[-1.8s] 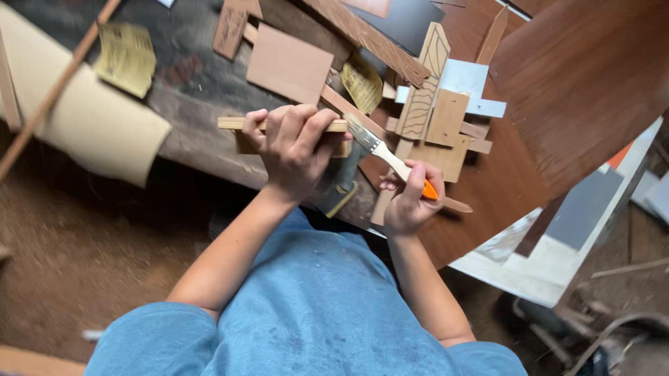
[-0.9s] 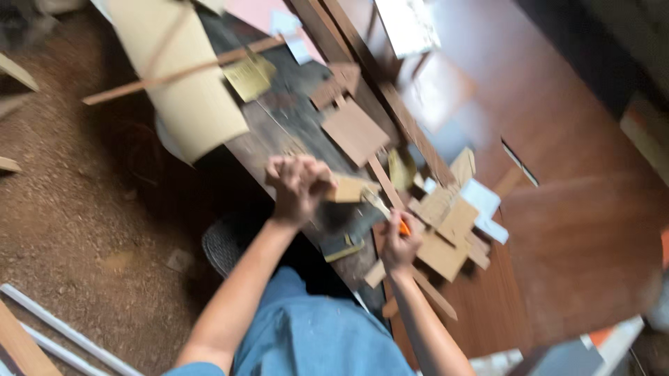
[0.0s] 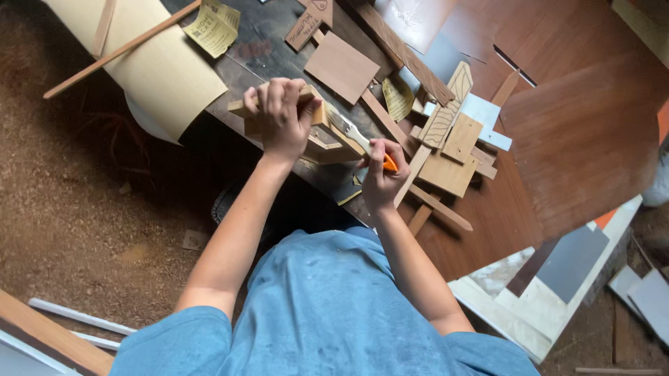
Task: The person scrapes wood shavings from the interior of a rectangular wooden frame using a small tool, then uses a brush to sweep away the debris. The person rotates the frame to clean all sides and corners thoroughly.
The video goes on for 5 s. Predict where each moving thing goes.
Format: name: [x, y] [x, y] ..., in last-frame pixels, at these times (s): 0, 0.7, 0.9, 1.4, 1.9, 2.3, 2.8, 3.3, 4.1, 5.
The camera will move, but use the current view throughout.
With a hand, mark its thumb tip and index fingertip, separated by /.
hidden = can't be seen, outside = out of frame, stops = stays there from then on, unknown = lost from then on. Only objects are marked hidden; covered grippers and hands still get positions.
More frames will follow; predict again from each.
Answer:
rectangular wooden box frame with slot: [305, 131] [312, 127] [310, 123] [322, 108] [313, 123] [303, 126] [299, 104] [297, 102] [310, 105] [313, 102]
paintbrush with white and orange handle: [362, 141] [374, 148] [376, 143] [368, 117] [369, 114] [349, 116] [282, 145] [305, 110] [306, 107] [347, 106]
left hand: [320, 101]/[302, 91] [315, 100]/[290, 68] [293, 97]/[272, 70] [306, 95]/[304, 78] [292, 111]/[289, 99] [277, 106]/[276, 94] [273, 73]/[272, 67] [262, 85]/[254, 72] [273, 96]/[249, 67] [286, 91]/[291, 83]
right hand: [379, 154]/[373, 154] [388, 132]/[380, 141] [389, 130]/[383, 140] [390, 127]/[383, 122] [372, 113]/[372, 111] [341, 113]/[341, 110] [299, 159]/[295, 146] [313, 132]/[312, 119] [318, 129]/[308, 112] [361, 116]/[359, 104]

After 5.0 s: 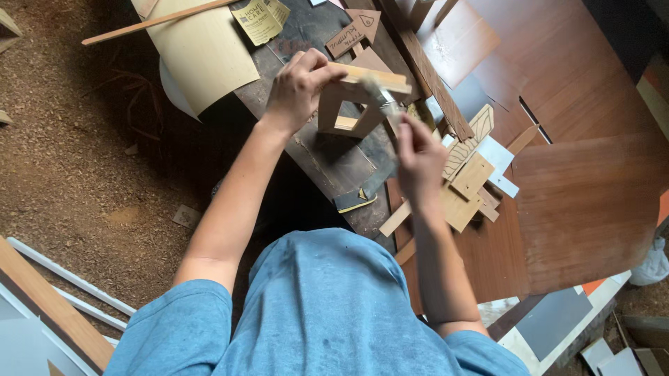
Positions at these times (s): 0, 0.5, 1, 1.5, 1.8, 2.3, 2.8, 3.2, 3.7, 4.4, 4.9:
rectangular wooden box frame with slot: [355, 101] [348, 95] [345, 97] [341, 81] [344, 73] [337, 75] [331, 73] [330, 87] [343, 83] [350, 101] [353, 97]
paintbrush with white and orange handle: [392, 113] [399, 136] [395, 141] [369, 163] [387, 121] [366, 170] [356, 122] [350, 165] [339, 123] [359, 165] [337, 119]
left hand: [332, 83]/[340, 77] [345, 108]/[328, 56] [381, 109]/[321, 62] [362, 76]/[315, 18] [364, 72]/[317, 9] [341, 52]/[305, 2] [336, 56]/[310, 11] [314, 58]/[305, 25] [328, 56]/[321, 50] [318, 60]/[315, 52] [323, 61]/[318, 53]
right hand: [404, 126]/[404, 114] [407, 152]/[400, 146] [406, 150]/[402, 147] [373, 159]/[375, 159] [393, 141]/[391, 130] [370, 171]/[371, 171] [365, 147]/[365, 135] [359, 173]/[358, 170] [347, 139]/[344, 129] [361, 169]/[363, 167] [344, 139]/[343, 131]

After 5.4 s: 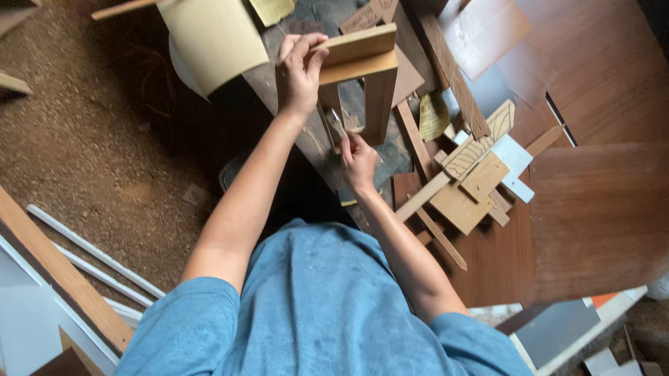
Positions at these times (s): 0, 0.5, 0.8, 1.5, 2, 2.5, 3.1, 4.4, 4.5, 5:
rectangular wooden box frame with slot: [355, 89] [355, 95] [357, 87] [356, 87] [357, 91] [377, 86] [367, 75] [350, 87] stops
paintbrush with white and orange handle: [339, 129] [363, 166] [342, 139] [353, 144] [352, 155] [357, 152] [342, 126] [374, 100] [360, 96] [367, 101]
left hand: [328, 46]/[327, 38] [328, 46]/[323, 38] [328, 46]/[323, 37] [328, 46]/[324, 38] [330, 50]/[326, 44] [347, 67]/[345, 58] [338, 61]/[336, 53] [325, 55]/[322, 44] [321, 58]/[316, 42] [318, 58]/[317, 47]
right hand: [346, 140]/[347, 135] [365, 165]/[367, 165] [345, 140]/[347, 141] [359, 151]/[356, 139] [357, 161]/[360, 165] [357, 157]/[360, 157] [340, 130]/[342, 126] [374, 116]/[377, 105] [362, 121]/[368, 106] [367, 120]/[372, 102]

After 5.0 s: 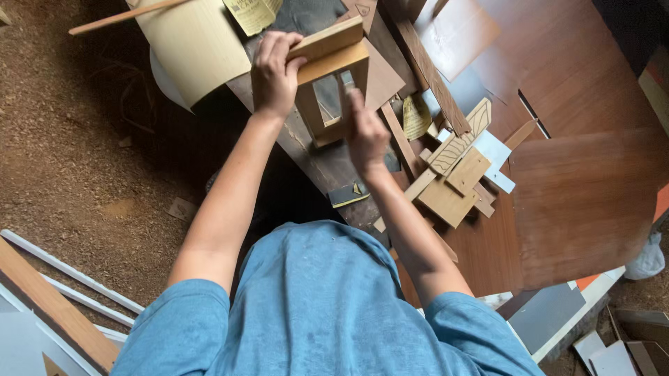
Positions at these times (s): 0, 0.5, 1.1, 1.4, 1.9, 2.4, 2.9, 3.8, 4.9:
rectangular wooden box frame with slot: [330, 84] [337, 89] [341, 63] [340, 58] [343, 62] [345, 58] [341, 55] [342, 59] [341, 47]
paintbrush with white and orange handle: [351, 94] [364, 115] [363, 121] [334, 140] [337, 138] [338, 118] [345, 115] [361, 97] [344, 125]
left hand: [302, 53]/[300, 42] [305, 68]/[321, 43] [335, 72]/[322, 22] [337, 68]/[320, 21] [335, 69]/[325, 28] [338, 71]/[326, 25] [337, 70]/[325, 24] [338, 61]/[325, 24] [334, 59]/[325, 23]
right hand: [353, 113]/[356, 94] [364, 137]/[367, 122] [364, 133]/[365, 118] [338, 143]/[335, 131] [334, 135]/[335, 131] [340, 122]/[341, 118] [342, 125]/[343, 115] [363, 110]/[363, 97] [343, 126]/[345, 125]

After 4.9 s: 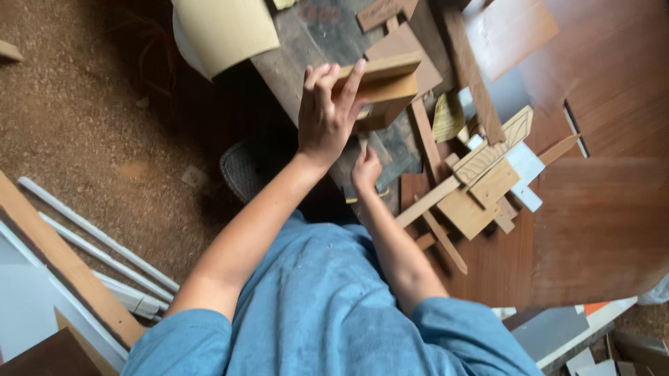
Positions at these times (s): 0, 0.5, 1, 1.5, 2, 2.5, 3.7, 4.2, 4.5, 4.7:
rectangular wooden box frame with slot: [376, 92] [375, 99] [374, 98] [373, 97] [376, 100] [375, 94] [372, 101] [375, 104] [372, 125] [373, 122]
paintbrush with white and orange handle: [364, 146] [365, 141] [367, 138] [367, 135] [381, 135] [348, 151] [363, 133] [355, 150] [451, 173] [445, 171]
left hand: [367, 100]/[362, 66] [369, 102]/[363, 69] [371, 106]/[364, 72] [369, 104]/[363, 71] [372, 105]/[364, 70] [369, 102]/[362, 68] [367, 106]/[362, 71] [358, 112]/[363, 66] [348, 105]/[373, 82] [354, 93]/[386, 87]
right hand: [363, 148]/[365, 146] [362, 145]/[363, 136] [361, 147]/[366, 137] [366, 143]/[368, 137] [389, 144]/[382, 134] [351, 144]/[353, 141] [362, 133]/[359, 125] [365, 163]/[363, 157] [445, 191]/[445, 183] [439, 190]/[441, 180]

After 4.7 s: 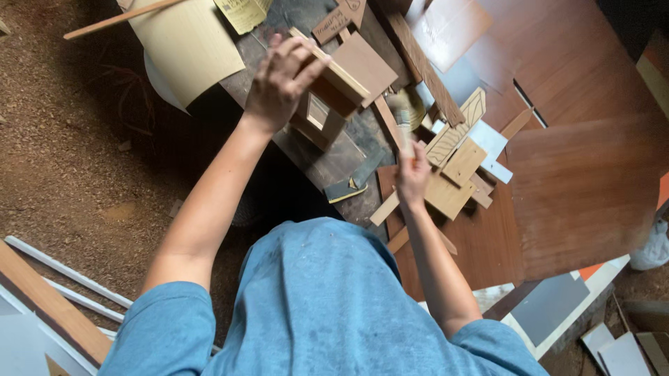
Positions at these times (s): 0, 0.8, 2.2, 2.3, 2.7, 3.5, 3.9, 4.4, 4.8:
rectangular wooden box frame with slot: [324, 94] [280, 114] [335, 87] [335, 86] [339, 86] [339, 85] [337, 83] [354, 81] [341, 90]
paintbrush with white and orange handle: [405, 134] [341, 147] [378, 103] [364, 107] [350, 143] [346, 139] [356, 154] [354, 113] [399, 155]
left hand: [302, 71]/[327, 57] [281, 117]/[255, 101] [309, 59]/[309, 60] [304, 54]/[310, 53] [303, 60]/[308, 58] [314, 71]/[315, 74] [318, 68]/[302, 44] [327, 66]/[308, 43] [302, 70]/[278, 52]
right hand: [403, 152]/[403, 144] [346, 162]/[349, 156] [400, 129]/[390, 121] [382, 133]/[373, 124] [358, 142]/[353, 142] [355, 136]/[349, 136] [363, 153]/[364, 153] [364, 129]/[360, 124] [402, 151]/[402, 152]

